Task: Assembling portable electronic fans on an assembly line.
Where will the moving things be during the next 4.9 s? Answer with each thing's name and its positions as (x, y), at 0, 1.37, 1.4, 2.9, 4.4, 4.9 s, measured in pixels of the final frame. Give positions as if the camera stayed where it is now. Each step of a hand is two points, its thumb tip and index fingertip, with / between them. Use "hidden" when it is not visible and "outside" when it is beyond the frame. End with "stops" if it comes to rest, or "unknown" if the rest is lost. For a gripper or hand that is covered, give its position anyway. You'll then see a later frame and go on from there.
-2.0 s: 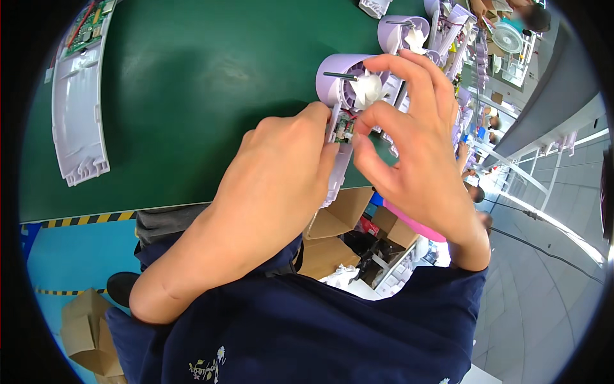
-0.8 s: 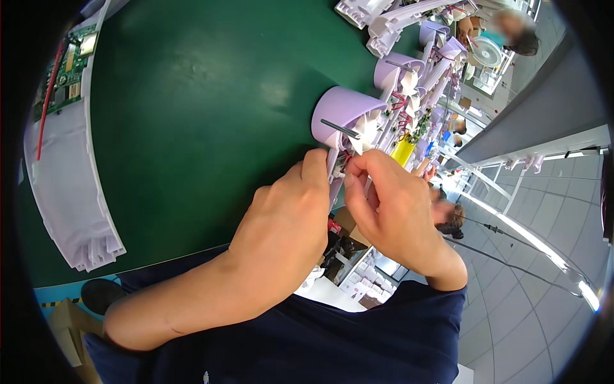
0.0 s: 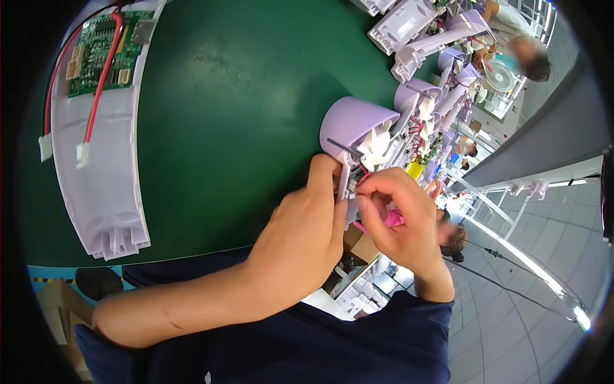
purple handheld fan with open casing: (355, 158) (337, 144) stops
left hand: (341, 205)/(334, 177) (336, 180)/(353, 152) (334, 178)/(352, 148) (353, 185)/(356, 146) (343, 178)/(344, 159) (347, 184)/(355, 143)
right hand: (363, 200)/(366, 188) (378, 186)/(361, 177) (378, 188)/(360, 180) (372, 183)/(375, 174) (357, 175)/(362, 167) (356, 176)/(368, 176)

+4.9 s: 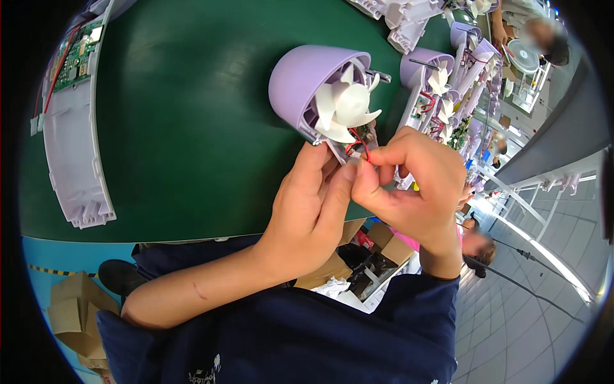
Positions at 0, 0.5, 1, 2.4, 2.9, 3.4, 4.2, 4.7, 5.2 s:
purple handheld fan with open casing: (338, 120) (348, 120) (345, 117) (315, 150) (345, 141) (371, 106) (396, 105) stops
purple handheld fan with open casing: (73, 77) (73, 77) (73, 77) (73, 77) (73, 77) (73, 77) (98, 46) (254, 129) (277, 149)
left hand: (352, 170)/(360, 124) (351, 168)/(365, 126) (350, 166)/(364, 128) (311, 188)/(319, 152) (328, 153)/(338, 137) (339, 138)/(341, 75) unknown
right hand: (363, 160)/(375, 160) (361, 160)/(378, 163) (361, 161)/(373, 159) (315, 183)/(326, 124) (339, 190)/(368, 150) (342, 158)/(374, 130) (159, 102)/(118, 38) (259, 137)/(258, 104) (312, 171)/(309, 149)

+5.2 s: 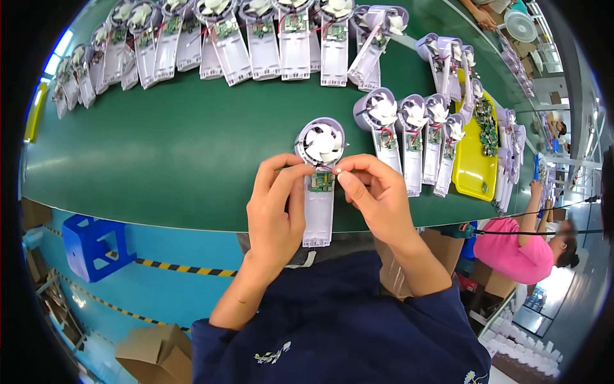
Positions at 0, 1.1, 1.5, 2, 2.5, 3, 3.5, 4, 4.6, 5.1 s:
purple handheld fan with open casing: (320, 178) (331, 171) (333, 169) (338, 161) (339, 160) (336, 157) (333, 160) (313, 165) (300, 176) (283, 167)
left hand: (299, 178)/(308, 169) (326, 199)/(321, 172) (326, 202)/(323, 175) (327, 207)/(325, 175) (327, 203)/(323, 175) (325, 198)/(319, 169) (326, 199)/(314, 164) (312, 203)/(290, 163) (280, 188)/(283, 143) (224, 171)/(184, 149)
right hand: (339, 181)/(335, 171) (343, 185)/(348, 178) (342, 192)/(345, 184) (347, 191)/(348, 187) (344, 196)/(341, 188) (346, 190)/(343, 182) (347, 188)/(339, 180) (321, 201)/(308, 187) (289, 183)/(288, 179) (290, 153)/(294, 151)

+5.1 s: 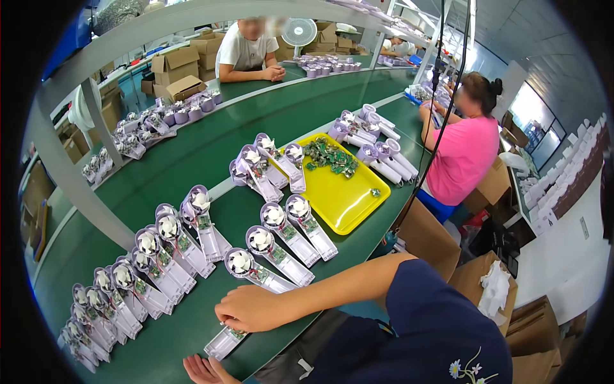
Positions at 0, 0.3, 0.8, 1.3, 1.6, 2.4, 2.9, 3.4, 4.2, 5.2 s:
purple handheld fan with open casing: (233, 334) (236, 327) (245, 315) (245, 321) (247, 318) (248, 315) (249, 321) (251, 322) (250, 322) (248, 329)
left hand: (211, 357)/(183, 360) (219, 355)/(212, 341) (243, 317)/(234, 307) (251, 322)/(233, 311) (253, 321)/(236, 308) (256, 317)/(244, 311) (250, 322)/(237, 310) (247, 319)/(237, 310) (250, 321)/(242, 313) (244, 334)/(234, 325)
right hand: (229, 325)/(231, 321) (232, 321)/(234, 318) (248, 310)/(245, 306) (252, 310)/(248, 307) (254, 309)/(250, 306) (251, 307)/(251, 304) (254, 312)/(258, 307) (254, 311)/(260, 305) (256, 314)/(260, 309) (274, 327)/(258, 303)

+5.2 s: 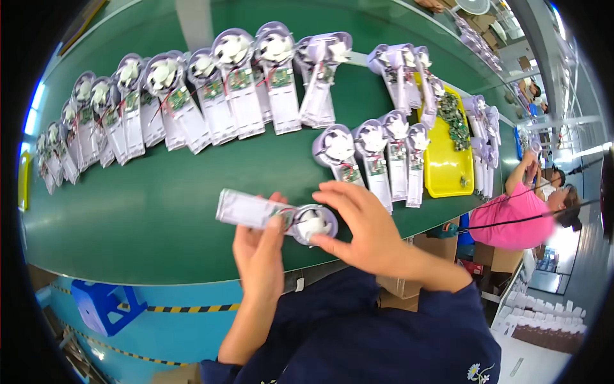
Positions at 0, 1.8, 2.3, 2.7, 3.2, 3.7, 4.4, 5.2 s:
purple handheld fan with open casing: (343, 165) (343, 165) (352, 173) (351, 177) (339, 178) (354, 179) (363, 202) (548, 73)
purple handheld fan with open casing: (280, 217) (252, 187) (286, 155) (280, 154) (251, 142) (249, 129) (237, 148) (292, 12)
purple handheld fan with open casing: (375, 163) (375, 163) (377, 165) (369, 162) (358, 153) (365, 187) (373, 187) (387, 186)
pair of purple fans with open casings: (407, 157) (407, 150) (404, 143) (396, 142) (387, 139) (398, 150) (397, 146) (446, 66)
left hand: (274, 222)/(264, 202) (260, 187)/(257, 183) (330, 162)/(297, 155) (323, 161)/(297, 154) (295, 150)/(278, 146) (291, 146)/(274, 141) (266, 161)/(254, 160) (319, 24)/(307, 26)
right hand: (318, 235)/(321, 199) (406, 141)/(404, 139) (357, 155)/(376, 148) (345, 153)/(377, 134) (342, 142)/(361, 133) (343, 156)/(363, 145) (358, 148)/(364, 148) (425, 59)/(424, 60)

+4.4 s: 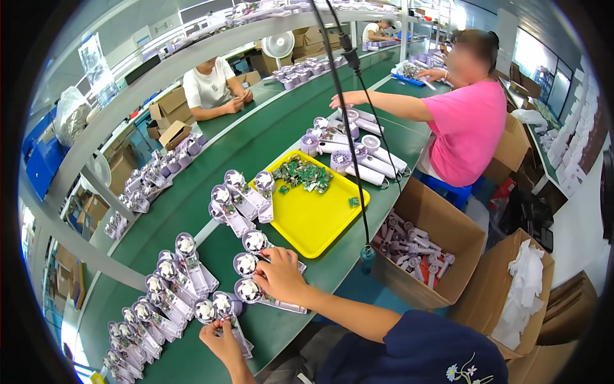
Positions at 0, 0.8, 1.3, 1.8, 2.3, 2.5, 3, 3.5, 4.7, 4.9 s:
purple handheld fan with open casing: (232, 322) (146, 221) (157, 198) (174, 191) (186, 183) stops
purple handheld fan with open casing: (213, 324) (164, 242) (167, 222) (172, 218) (174, 221) (171, 215) (174, 202) stops
purple handheld fan with open casing: (267, 298) (260, 295) (260, 295) (260, 295) (260, 295) (260, 295) (251, 298) (262, 284) (201, 185) (205, 181)
pair of purple fans with open casings: (261, 259) (226, 194) (194, 183) (198, 178) (196, 170) stops
left hand: (226, 322)/(221, 325) (171, 244)/(171, 248) (176, 208)/(175, 210) (186, 209)/(177, 216) (174, 220)/(163, 223) (171, 193)/(161, 191) (235, 322)/(233, 319) (251, 308)/(250, 303) (260, 313)/(259, 307) (256, 313)/(258, 308)
right hand: (256, 277)/(261, 272) (218, 198)/(224, 193) (196, 185)/(202, 185) (196, 194)/(199, 185) (255, 263)/(254, 249) (274, 295)/(281, 270) (256, 309)/(257, 293) (276, 284)/(281, 277) (200, 201)/(204, 187) (206, 197)/(206, 183)

